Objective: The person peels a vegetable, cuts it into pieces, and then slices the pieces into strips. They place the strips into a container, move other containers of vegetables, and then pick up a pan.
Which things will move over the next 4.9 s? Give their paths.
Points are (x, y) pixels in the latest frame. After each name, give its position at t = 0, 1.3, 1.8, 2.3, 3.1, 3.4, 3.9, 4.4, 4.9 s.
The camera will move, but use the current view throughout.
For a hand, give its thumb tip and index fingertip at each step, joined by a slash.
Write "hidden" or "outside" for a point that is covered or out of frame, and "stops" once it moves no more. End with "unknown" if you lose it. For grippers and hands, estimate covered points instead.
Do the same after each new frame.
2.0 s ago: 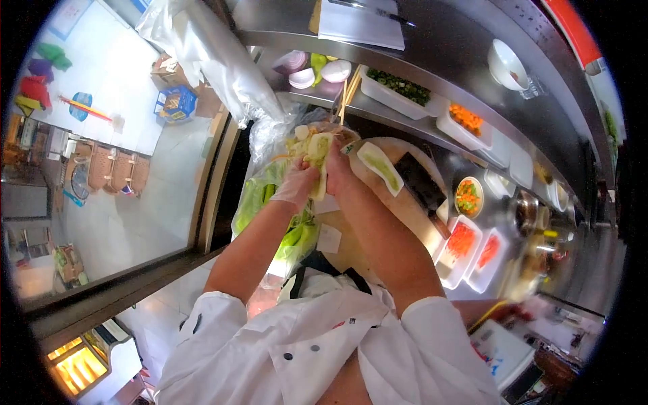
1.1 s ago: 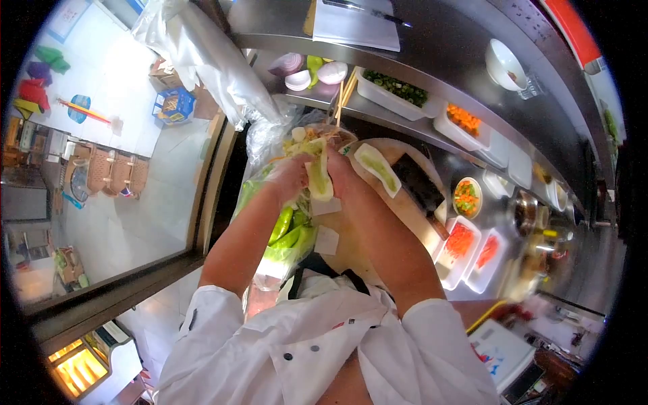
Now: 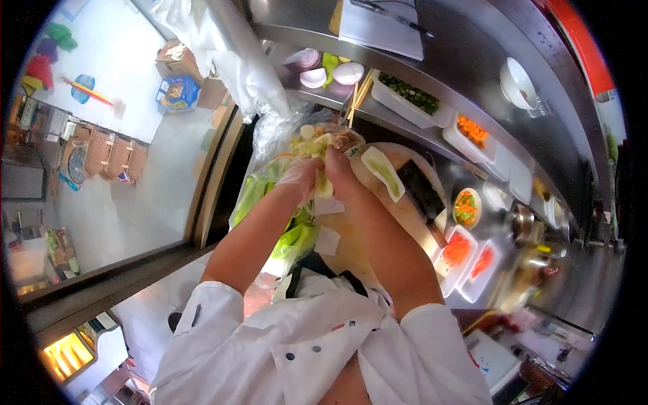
peeled cucumber half: (323, 176) (324, 181) (323, 182) (326, 178) (323, 184) (327, 183) (342, 189) (329, 189) (333, 187)
left hand: (321, 168)/(321, 166) (316, 175)/(315, 170) (321, 157)/(321, 168) (319, 160)/(320, 165) (323, 158)/(319, 174) (317, 150)/(323, 166) (318, 153)/(314, 147) (330, 162)/(327, 155) (326, 157)/(325, 157)
right hand: (328, 147)/(323, 151) (328, 154)/(320, 160) (328, 154)/(320, 162) (329, 157)/(320, 164) (328, 163)/(319, 170) (331, 164)/(321, 170) (350, 169)/(333, 173) (333, 168)/(326, 171) (337, 163)/(324, 170)

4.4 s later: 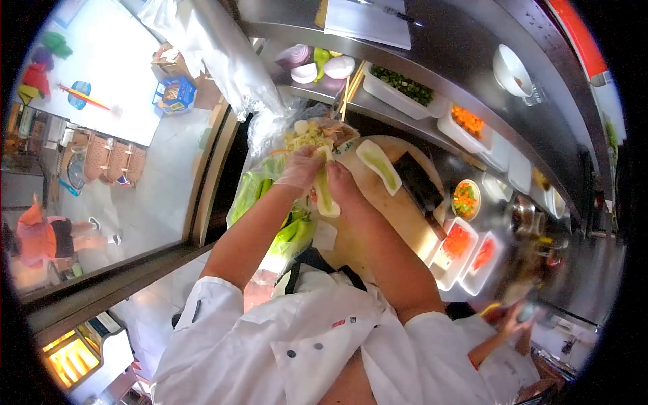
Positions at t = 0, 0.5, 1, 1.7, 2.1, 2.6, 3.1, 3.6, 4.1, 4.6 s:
peeled cucumber half: (324, 183) (328, 182) (330, 178) (338, 187) (356, 200) (370, 220) (376, 224) stops
left hand: (324, 157)/(322, 150) (320, 151)/(320, 152) (306, 142)/(301, 138) (313, 135)/(297, 137) (308, 140)/(308, 137) (349, 215)/(348, 215) (318, 240)/(318, 235) (280, 255)/(283, 247) (313, 262)/(315, 255) (364, 225)/(353, 217)
right hand: (328, 162)/(321, 166) (331, 157)/(318, 165) (335, 158)/(320, 166) (340, 169)/(325, 173) (363, 183)/(346, 185) (383, 211)/(376, 211) (388, 196)/(393, 189) (316, 160)/(318, 149) (339, 209)/(347, 190) (438, 239)/(441, 218)

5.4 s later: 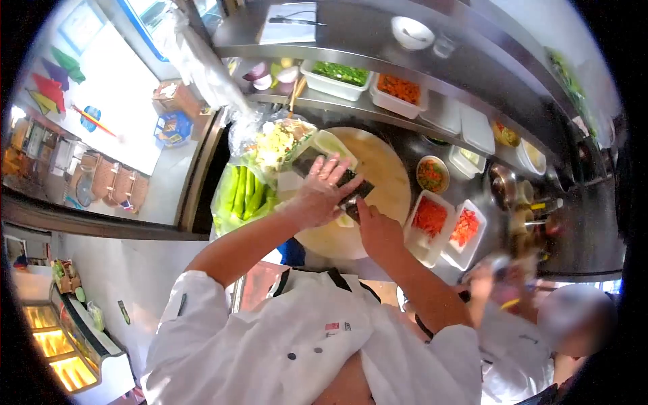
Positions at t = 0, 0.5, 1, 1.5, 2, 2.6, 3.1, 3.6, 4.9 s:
peeled cucumber half: (343, 211) (343, 211) (339, 199) (350, 203) (353, 202) (352, 202) (380, 193) stops
peeled cucumber half: (335, 148) (335, 148) (335, 148) (335, 148) (335, 148) (335, 148) (342, 155) (334, 154) (342, 213)
dark cleaver: (334, 176) (347, 184) (390, 217) (390, 208) (361, 198) (349, 197) (358, 219) (361, 213) (341, 207)
left hand: (341, 204)/(355, 173) (283, 158)/(282, 144) (335, 205)/(327, 200) (343, 205)/(339, 211) (344, 203)/(339, 209) (343, 201)/(338, 213) (337, 159)/(343, 145) (335, 161)/(344, 151) (333, 220)/(336, 211)
right hand: (365, 224)/(364, 200) (360, 234)/(371, 214) (390, 257)/(393, 251) (402, 238)/(405, 232) (378, 231)/(382, 222) (365, 229)/(369, 224) (380, 251)/(379, 245) (373, 244)/(374, 239) (357, 240)/(360, 236)

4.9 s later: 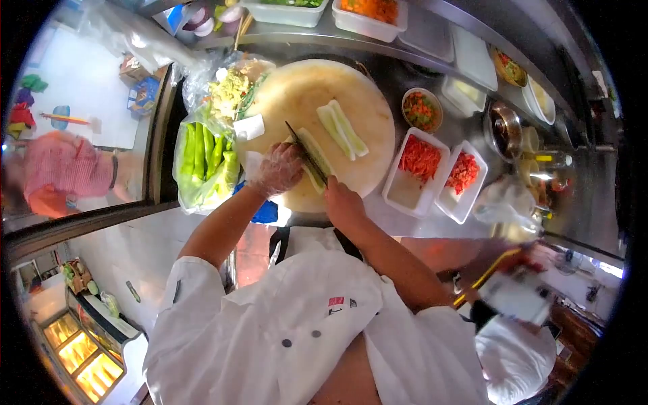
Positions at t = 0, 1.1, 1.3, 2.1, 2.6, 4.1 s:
dark cleaver: (307, 153) (365, 176) (373, 165) (338, 144) (330, 142) (320, 151)
left hand: (299, 170)/(301, 159) (308, 160)/(310, 133) (316, 166)/(315, 140) (322, 165)/(328, 153) (320, 163)/(327, 155) (305, 162)/(310, 155)
right hand: (328, 192)/(333, 186) (384, 213)/(387, 205) (391, 200)/(395, 193) (373, 183)/(374, 173) (360, 180)/(362, 173) (347, 190)/(348, 182)

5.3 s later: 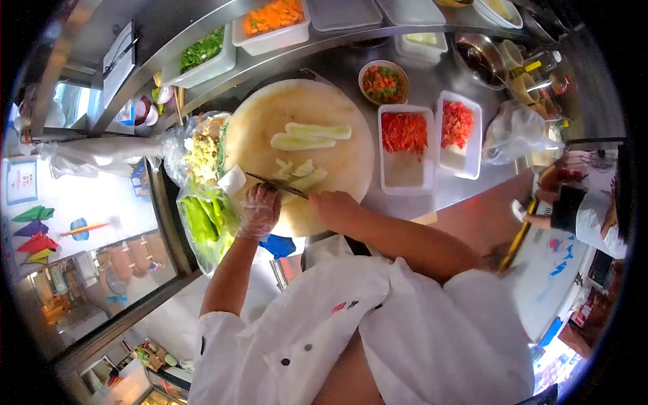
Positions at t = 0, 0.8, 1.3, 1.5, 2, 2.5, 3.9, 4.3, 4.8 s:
peeled cucumber half: (291, 180) (293, 182) (305, 173) (304, 174) (306, 172) (307, 169) (304, 174) (312, 167) (312, 167)
dark cleaver: (277, 185) (296, 188) (309, 178) (307, 182) (304, 182) (294, 182) (291, 186) (293, 210) (301, 204)
left hand: (277, 198)/(276, 190) (280, 205)/(279, 196) (300, 196)/(299, 190) (298, 197)/(296, 191) (298, 195)/(298, 187) (296, 195)/(297, 187) (285, 200)/(286, 194) (278, 150)/(277, 132) (298, 159)/(301, 127)
right hand: (321, 212)/(316, 199) (329, 207)/(332, 201) (353, 199)/(355, 193) (347, 203)/(350, 197) (348, 206)/(350, 200) (337, 208)/(338, 201) (329, 211)/(332, 206) (337, 227)/(338, 222) (333, 225)/(335, 217)

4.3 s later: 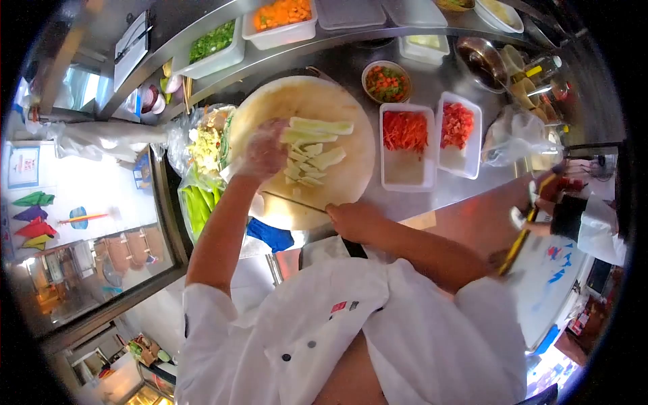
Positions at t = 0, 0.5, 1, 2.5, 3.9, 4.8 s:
peeled cucumber half: (315, 130) (320, 131) (278, 125) (296, 175) (300, 171) (302, 172)
dark cleaver: (293, 200) (301, 196) (315, 167) (326, 154) (321, 161) (308, 169)
left hand: (281, 141)/(281, 123) (300, 153)/(305, 122) (282, 149)/(268, 130) (279, 189)/(280, 167) (303, 183)/(304, 169) (305, 183)/(305, 175)
right hand: (336, 219)/(337, 214) (332, 217)/(334, 210) (345, 185)/(348, 181) (357, 175)/(362, 170) (364, 193)/(367, 187) (348, 197)/(350, 192)

